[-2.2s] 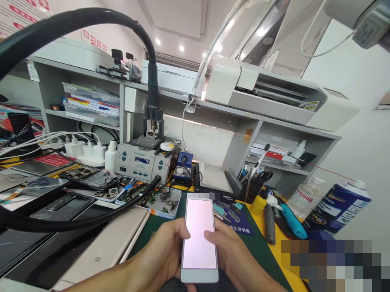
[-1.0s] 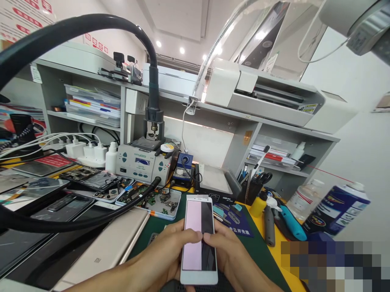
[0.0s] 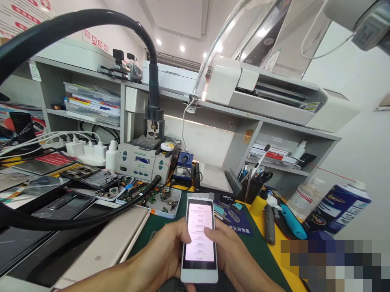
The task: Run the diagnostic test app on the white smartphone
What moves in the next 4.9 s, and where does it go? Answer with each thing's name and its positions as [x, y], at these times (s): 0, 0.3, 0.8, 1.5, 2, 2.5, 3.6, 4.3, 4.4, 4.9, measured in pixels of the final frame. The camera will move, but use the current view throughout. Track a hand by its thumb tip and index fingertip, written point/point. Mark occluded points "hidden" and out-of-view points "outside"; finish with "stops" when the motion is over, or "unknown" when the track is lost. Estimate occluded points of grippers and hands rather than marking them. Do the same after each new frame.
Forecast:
left hand: [193, 234]/[209, 225] [194, 236]/[209, 225] [195, 237]/[209, 225] [193, 234]/[208, 226] [194, 221]/[210, 229] [194, 216]/[211, 227] [191, 207]/[212, 217] stops
right hand: [204, 225]/[192, 218] [207, 224]/[192, 216] [209, 216]/[192, 218] [207, 222]/[193, 216] [207, 232]/[194, 215] [210, 244]/[194, 218] [204, 241]/[193, 214] [205, 237]/[193, 216] [205, 237]/[193, 216] [205, 242]/[193, 218]

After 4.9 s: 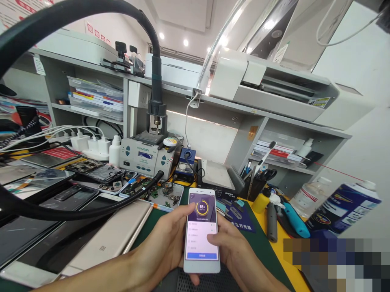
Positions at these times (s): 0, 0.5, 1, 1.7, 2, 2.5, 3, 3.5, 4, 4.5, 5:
right hand: [207, 236]/[195, 213] [208, 239]/[195, 214] [208, 236]/[196, 211] [208, 231]/[196, 210] [207, 226]/[196, 210] stops

